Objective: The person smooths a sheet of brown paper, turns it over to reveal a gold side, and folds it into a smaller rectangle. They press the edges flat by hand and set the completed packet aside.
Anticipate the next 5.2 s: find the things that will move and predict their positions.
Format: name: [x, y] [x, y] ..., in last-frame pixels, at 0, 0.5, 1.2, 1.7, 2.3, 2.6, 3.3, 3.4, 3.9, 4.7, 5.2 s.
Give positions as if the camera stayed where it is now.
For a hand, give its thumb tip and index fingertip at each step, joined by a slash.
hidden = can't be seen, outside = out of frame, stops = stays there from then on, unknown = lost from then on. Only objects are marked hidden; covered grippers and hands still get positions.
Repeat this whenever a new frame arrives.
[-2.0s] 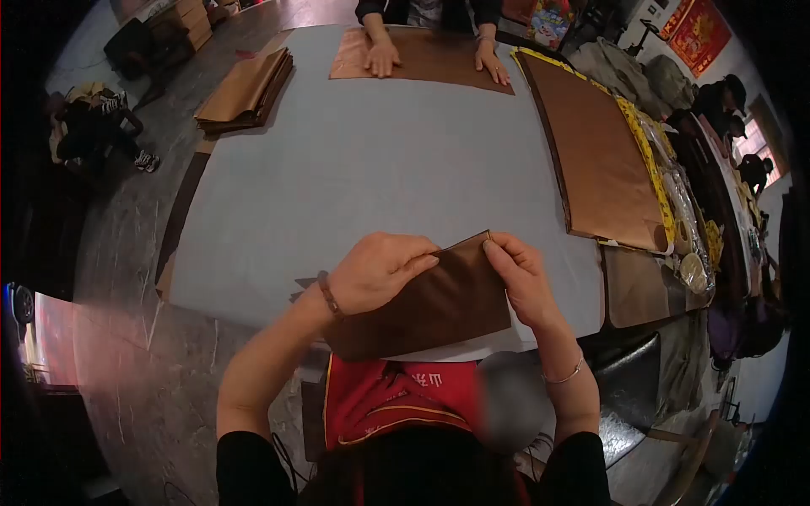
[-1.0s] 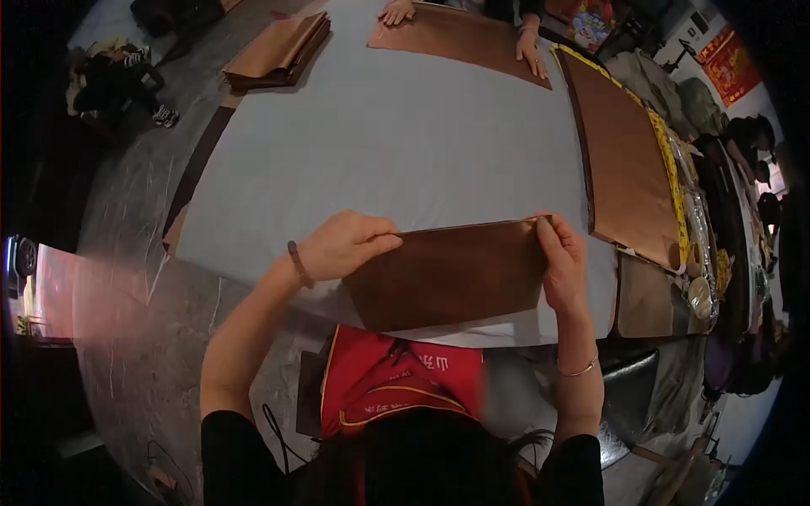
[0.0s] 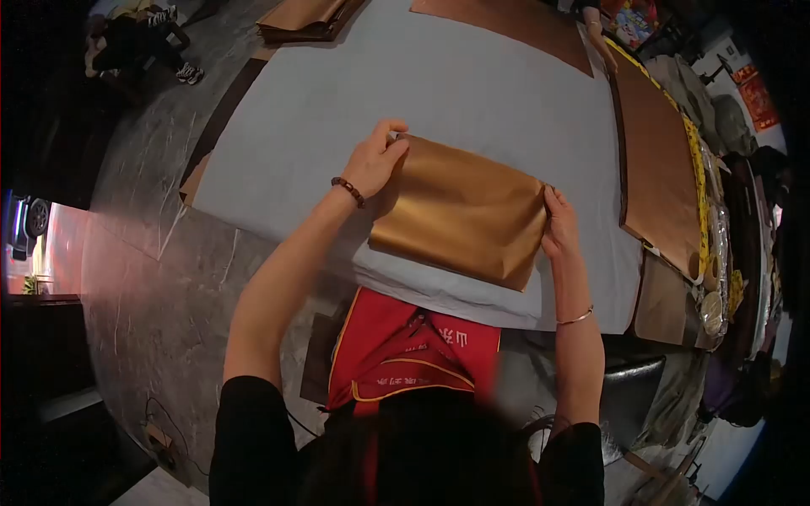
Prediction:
left hand: [405, 142]/[403, 132] [444, 199]/[461, 174] [458, 256]/[479, 234] [458, 253]/[477, 232] [461, 252]/[477, 229] [459, 253]/[479, 231] [444, 236]/[463, 207] [454, 267]/[474, 231] [396, 292]/[385, 237] [460, 182]/[455, 148] [460, 183]/[456, 147]
right hand: [549, 185]/[537, 183] [547, 183]/[537, 184] [545, 187]/[535, 186] [539, 194]/[547, 177] [465, 242]/[481, 206] [464, 243]/[482, 208] [456, 258]/[483, 207] [459, 259]/[482, 208] [453, 260]/[482, 209] [455, 260]/[484, 209] [491, 216]/[519, 185]

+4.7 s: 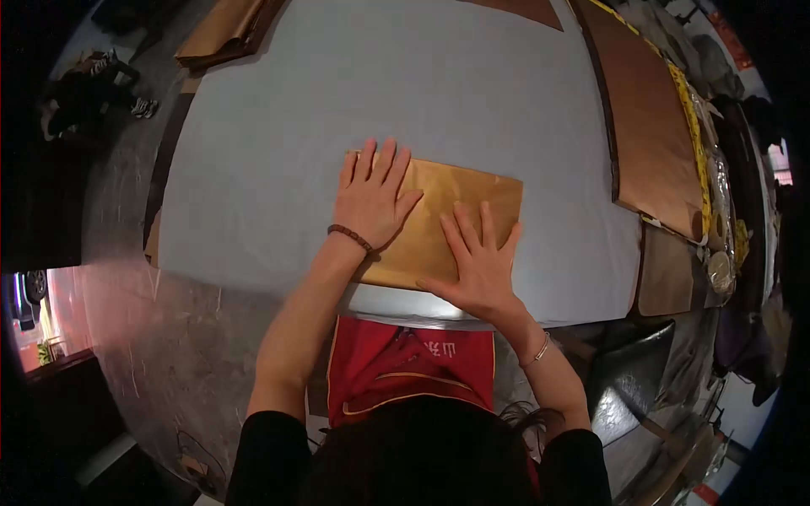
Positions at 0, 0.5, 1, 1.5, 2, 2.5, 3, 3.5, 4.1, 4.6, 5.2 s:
left hand: [415, 190]/[402, 150] [415, 191]/[403, 150] [499, 240]/[485, 185] [385, 190]/[364, 145] [423, 320]/[413, 263] [381, 306]/[356, 250] [395, 321]/[372, 265] [402, 327]/[386, 276] [457, 219]/[443, 169] [398, 194]/[380, 148] [442, 269]/[421, 216]
right hand: [422, 282]/[447, 217] [458, 223]/[487, 180] [464, 224]/[488, 180] [458, 224]/[488, 179] [458, 222]/[488, 177] [426, 240]/[442, 188] [395, 280]/[390, 239] [438, 258]/[449, 215] [446, 250]/[460, 209] [441, 257]/[466, 205] [443, 253]/[465, 202]

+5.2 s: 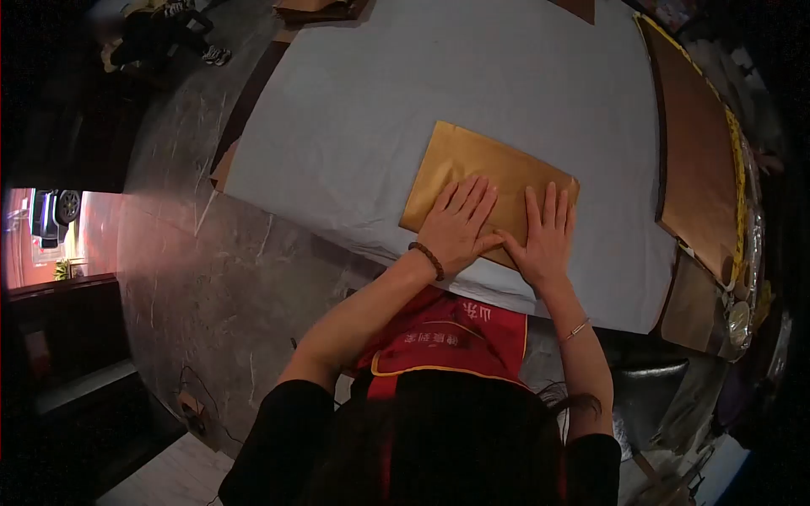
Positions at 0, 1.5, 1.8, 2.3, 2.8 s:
left hand: [503, 240]/[494, 190] [464, 173]/[441, 160] [452, 179]/[418, 162] [451, 187]/[416, 175] [454, 184]/[439, 178]
right hand: [505, 228]/[532, 187] [541, 203]/[569, 178] [539, 207]/[565, 179] [545, 205]/[566, 178] [550, 201]/[565, 179]

